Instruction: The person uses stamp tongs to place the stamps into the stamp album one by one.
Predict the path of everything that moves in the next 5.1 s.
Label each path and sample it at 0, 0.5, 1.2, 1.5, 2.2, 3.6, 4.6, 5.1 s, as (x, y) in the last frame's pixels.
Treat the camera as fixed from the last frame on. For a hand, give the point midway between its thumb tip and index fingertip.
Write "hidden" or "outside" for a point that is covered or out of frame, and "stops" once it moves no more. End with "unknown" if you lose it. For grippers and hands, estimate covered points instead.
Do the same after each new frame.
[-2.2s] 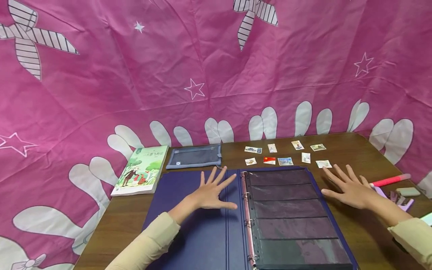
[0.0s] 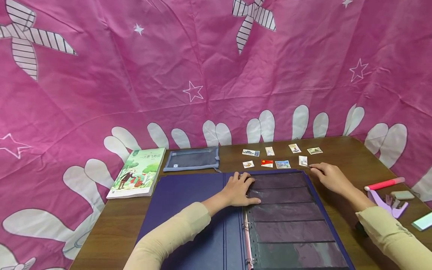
metal stamp tongs: (308, 167) (284, 163) (276, 163) (276, 159) (279, 161) (268, 174) (264, 173) (259, 159)
red and white stamp: (267, 164) (267, 164) (267, 164) (266, 162) (267, 163) (260, 181) stops
left hand: (256, 191) (256, 191) (256, 192) (257, 183) (255, 182) (249, 176) (252, 178) (253, 179)
right hand: (309, 168) (282, 162) (276, 164) (277, 160) (280, 161) (270, 174) (266, 172) (259, 161)

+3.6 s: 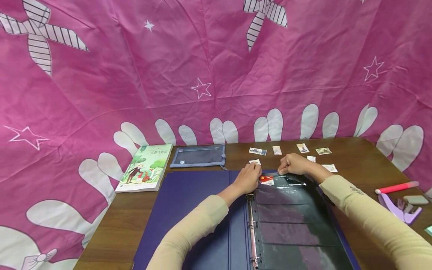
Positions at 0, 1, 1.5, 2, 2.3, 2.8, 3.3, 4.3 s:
metal stamp tongs: (275, 173) (271, 173) (266, 158) (264, 160) (263, 160) (273, 156) (286, 163) (289, 174)
white stamp with orange picture: (254, 162) (254, 162) (254, 162) (254, 162) (253, 163) (263, 159) (274, 168) (280, 179)
right hand: (277, 173) (273, 172) (266, 160) (263, 162) (263, 160) (274, 156) (286, 163) (290, 174)

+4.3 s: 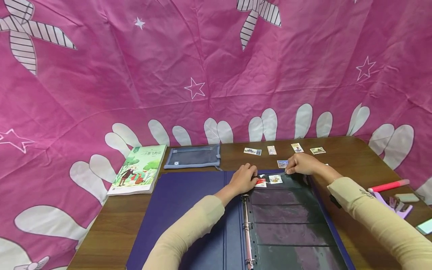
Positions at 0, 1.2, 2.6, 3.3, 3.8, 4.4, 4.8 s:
metal stamp tongs: (283, 174) (281, 172) (296, 160) (296, 158) (298, 160) (297, 169) (298, 171)
blue landscape stamp: (282, 164) (282, 164) (282, 164) (285, 162) (285, 164) (285, 172) (288, 177)
right hand: (285, 174) (282, 172) (297, 161) (296, 159) (299, 160) (298, 167) (299, 170)

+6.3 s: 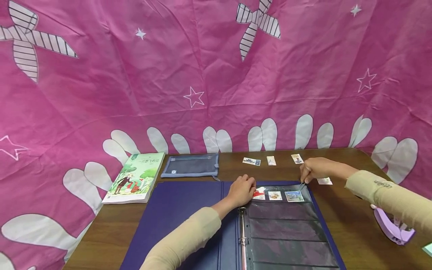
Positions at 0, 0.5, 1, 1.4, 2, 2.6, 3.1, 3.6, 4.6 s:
metal stamp tongs: (303, 185) (295, 164) (268, 161) (265, 163) (263, 162) (265, 158) (278, 185) (286, 194) (279, 203)
long white and blue stamp: (252, 161) (252, 161) (252, 161) (252, 161) (250, 160) (249, 157) (263, 187) (272, 198) (266, 210)
left hand: (252, 189) (254, 190) (257, 197) (260, 207) (263, 212) (262, 210) (262, 204) stops
right hand: (304, 184) (295, 165) (266, 160) (264, 163) (261, 163) (264, 158) (279, 186) (285, 194) (279, 204)

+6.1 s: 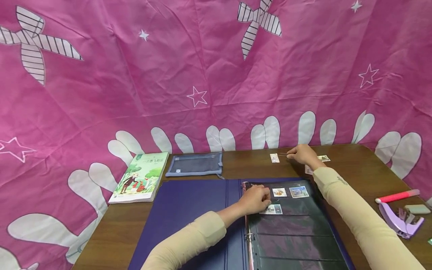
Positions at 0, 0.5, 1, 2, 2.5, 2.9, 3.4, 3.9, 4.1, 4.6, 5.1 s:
metal stamp tongs: (286, 154) (281, 155) (285, 147) (296, 195) (296, 197) (295, 197) (296, 199) (297, 200) (297, 200) (297, 201) (300, 193)
narrow pale cream stamp: (275, 157) (273, 158) (275, 152) (289, 204) stops
right hand: (286, 156) (281, 156) (286, 148) (297, 196) (297, 198) (294, 198) (296, 199) (298, 200) (299, 201) (300, 201) (301, 193)

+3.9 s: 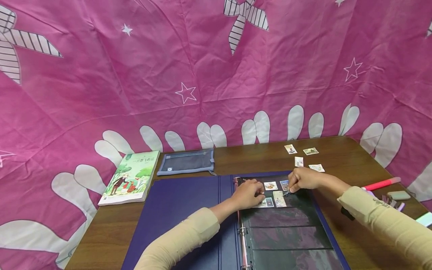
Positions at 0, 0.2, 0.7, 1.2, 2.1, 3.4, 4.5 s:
metal stamp tongs: (287, 193) (287, 193) (287, 194) (290, 186) (307, 160) (299, 171) (299, 189)
upright white stamp with small dark picture: (299, 161) (299, 161) (299, 161) (299, 161) (299, 161) (290, 176) (292, 197)
right hand: (288, 193) (289, 193) (290, 194) (291, 186) (306, 162) (301, 173) (299, 190)

